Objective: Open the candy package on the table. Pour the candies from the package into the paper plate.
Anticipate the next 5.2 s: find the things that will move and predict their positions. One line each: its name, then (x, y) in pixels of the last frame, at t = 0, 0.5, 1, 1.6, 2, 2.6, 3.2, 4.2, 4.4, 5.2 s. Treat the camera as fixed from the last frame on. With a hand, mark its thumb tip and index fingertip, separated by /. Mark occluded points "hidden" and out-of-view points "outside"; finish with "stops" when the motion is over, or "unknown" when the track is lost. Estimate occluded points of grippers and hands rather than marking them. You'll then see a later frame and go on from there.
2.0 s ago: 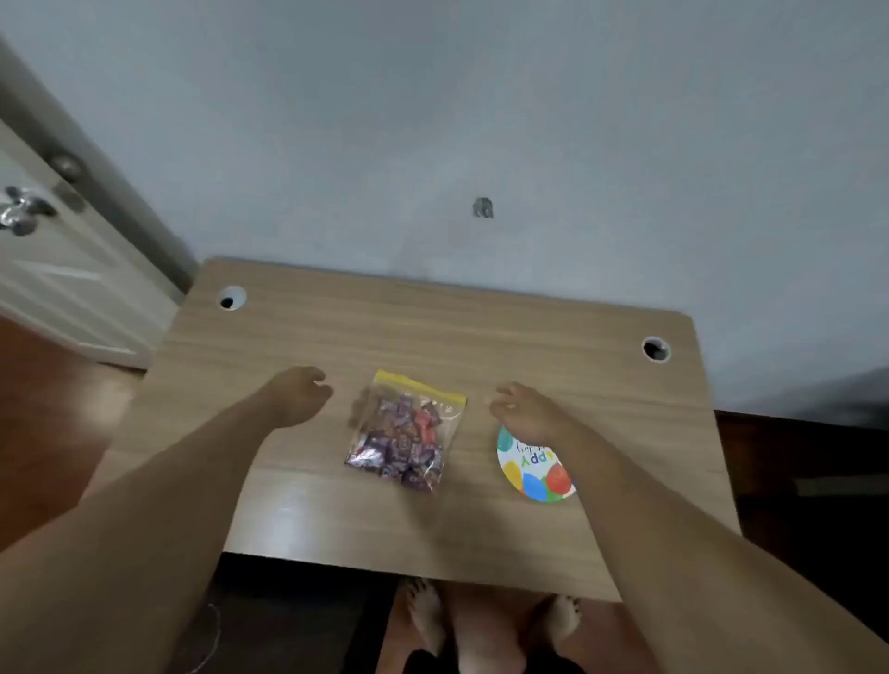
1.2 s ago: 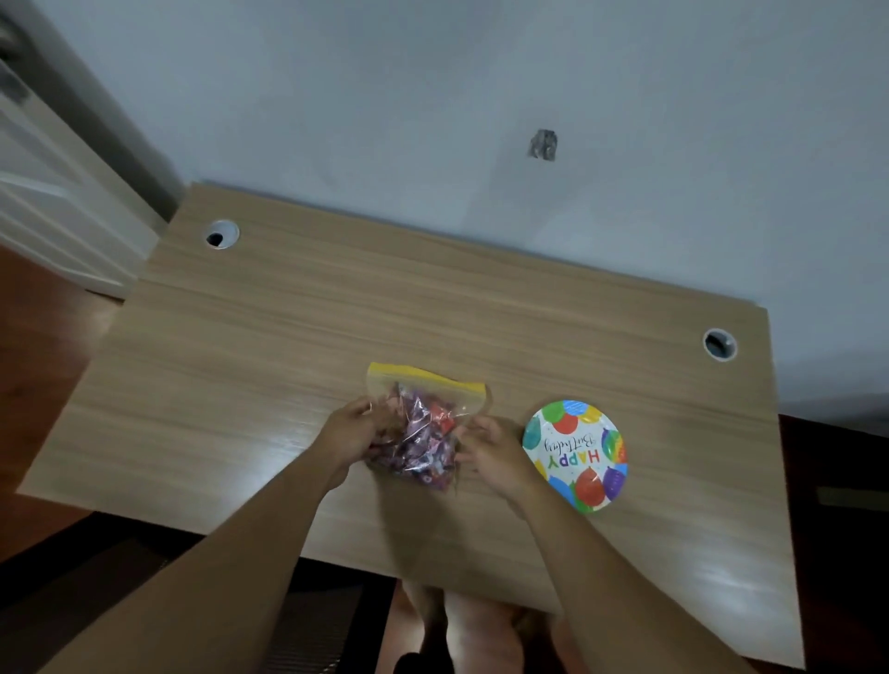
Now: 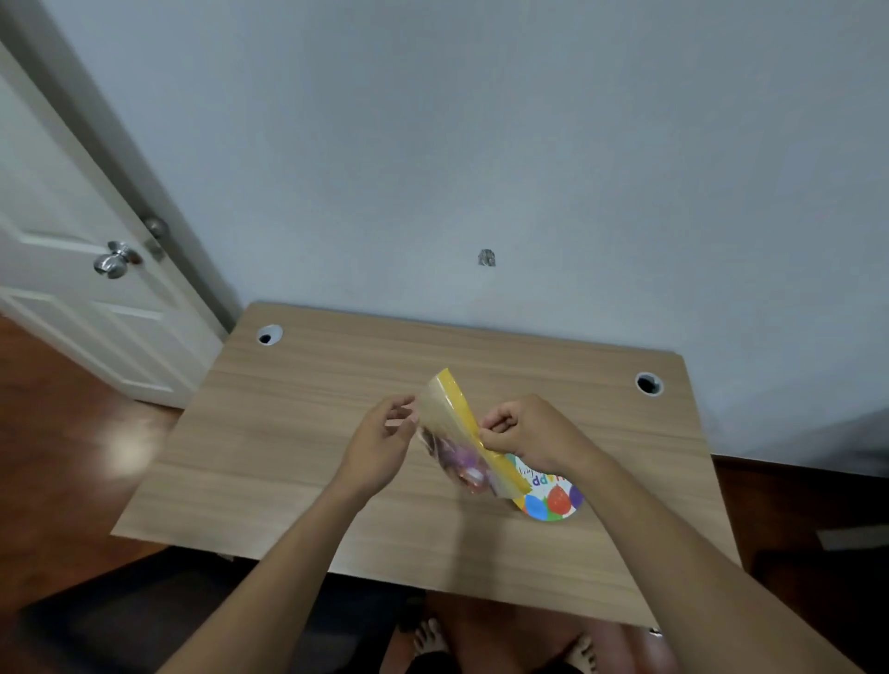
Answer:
clear candy zip bag with yellow seal: (467, 445) (501, 482) (492, 456) (483, 446) (502, 442) (549, 444) (571, 458) (559, 521) stops
left hand: (414, 416)/(417, 400) (495, 443)/(489, 462) (486, 441)/(491, 461) (454, 435)/(463, 448) (444, 452)/(455, 471) (505, 445)/(521, 439) (546, 435)/(551, 450) (537, 496)/(536, 513) (540, 499)/(540, 523) (537, 503)/(532, 525)
right hand: (485, 440)/(482, 442) (498, 466)/(504, 465) (505, 441)/(511, 448) (533, 414)/(534, 412) (540, 388)/(547, 393) (561, 388)/(562, 391) (594, 429)/(566, 437) (561, 500)/(552, 504) (561, 503)/(556, 515) (566, 494)/(561, 513)

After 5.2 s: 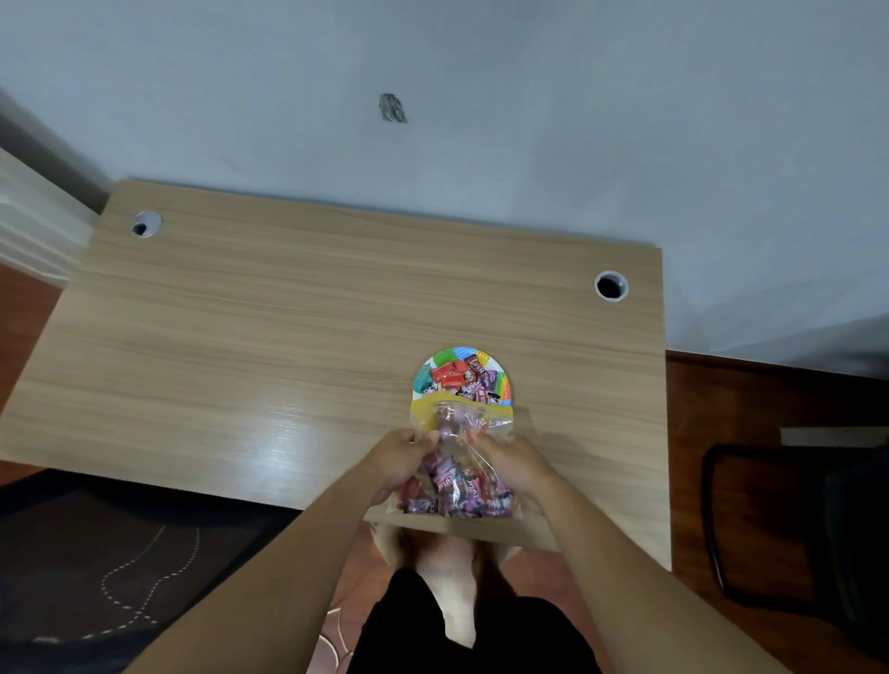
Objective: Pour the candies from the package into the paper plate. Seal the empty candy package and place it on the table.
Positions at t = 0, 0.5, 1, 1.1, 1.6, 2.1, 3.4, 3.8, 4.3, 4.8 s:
clear candy zip bag with yellow seal: (458, 460) (459, 460) (460, 462) (459, 459) (454, 447) (434, 382) (324, 325) (329, 329) (324, 312) (310, 294)
left hand: (438, 436)/(435, 455) (452, 451)/(446, 452) (444, 463)/(445, 458) (443, 461)/(442, 457) (421, 406)/(431, 429) (359, 352)/(370, 374) (206, 299)/(197, 309) (212, 302)/(217, 306) (196, 277)/(184, 291) (130, 231)/(134, 246)
right hand: (472, 426)/(469, 442) (475, 429)/(473, 445) (474, 439)/(473, 454) (473, 439)/(472, 451) (468, 439)/(464, 444) (455, 386)/(442, 397) (250, 315)/(261, 310) (211, 313)/(229, 313) (200, 305)/(239, 311) (264, 307)/(303, 321)

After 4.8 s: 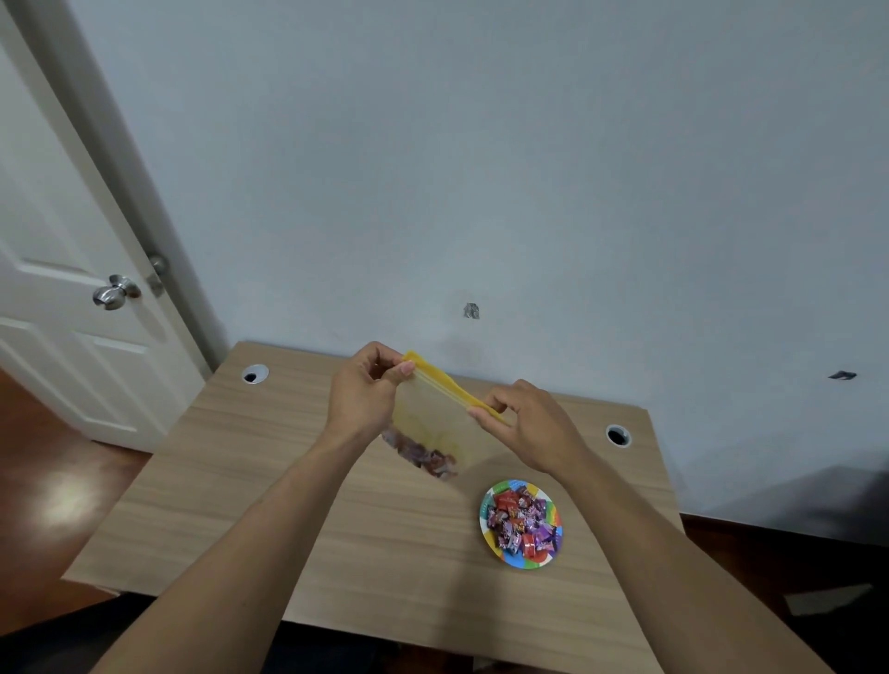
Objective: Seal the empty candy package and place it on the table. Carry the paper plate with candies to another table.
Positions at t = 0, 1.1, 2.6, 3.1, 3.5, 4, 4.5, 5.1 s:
clear candy zip bag with yellow seal: (435, 420) (431, 451) (402, 486) stops
colorful birthday paper plate: (521, 524) (521, 524) (521, 524) (521, 524) (522, 522) (529, 517) (559, 513) (672, 625)
left hand: (406, 364)/(403, 373) (389, 401)/(389, 406) (389, 473)/(396, 471) (463, 498)/(468, 497) (483, 516)/(484, 512) (492, 506)/(492, 506) (515, 487)/(519, 489) (623, 584)/(628, 591)
right hand: (474, 409)/(486, 421) (482, 454)/(497, 457) (534, 491)/(528, 492) (580, 525)/(576, 527) (560, 527)/(563, 533) (573, 523)/(571, 525) (608, 530)/(603, 531) (750, 669)/outside

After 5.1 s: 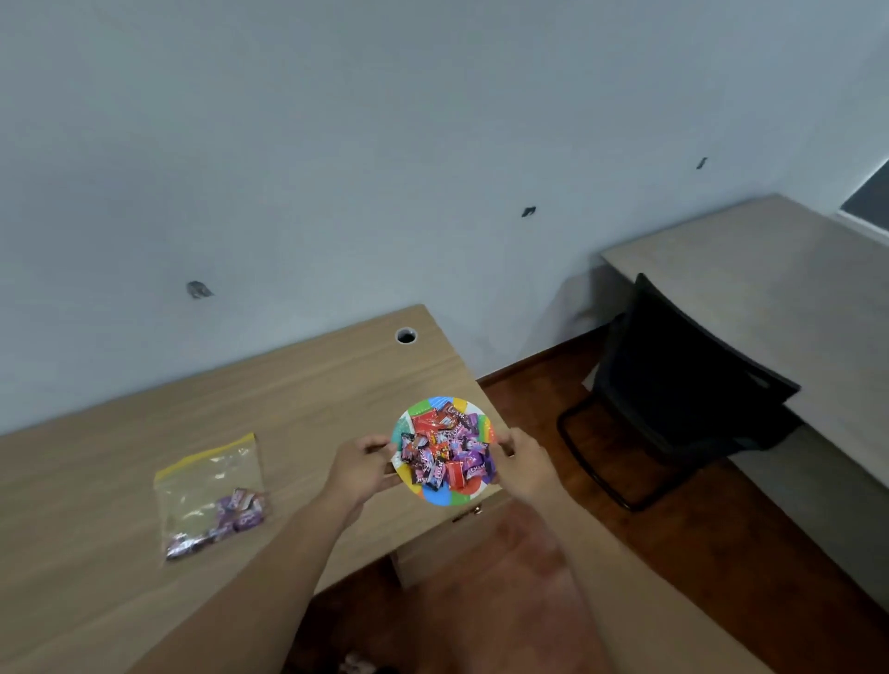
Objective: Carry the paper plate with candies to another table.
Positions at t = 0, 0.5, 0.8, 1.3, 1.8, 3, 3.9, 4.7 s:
colorful birthday paper plate: (444, 450) (612, 528) (731, 573) outside outside outside outside outside
left hand: (397, 445)/(400, 448) (564, 512)/(571, 513) (684, 538)/(684, 538) (863, 531)/(869, 535) outside outside outside outside
right hand: (493, 443)/(495, 449) (677, 534)/(674, 541) (816, 600)/(805, 604) outside outside outside outside outside

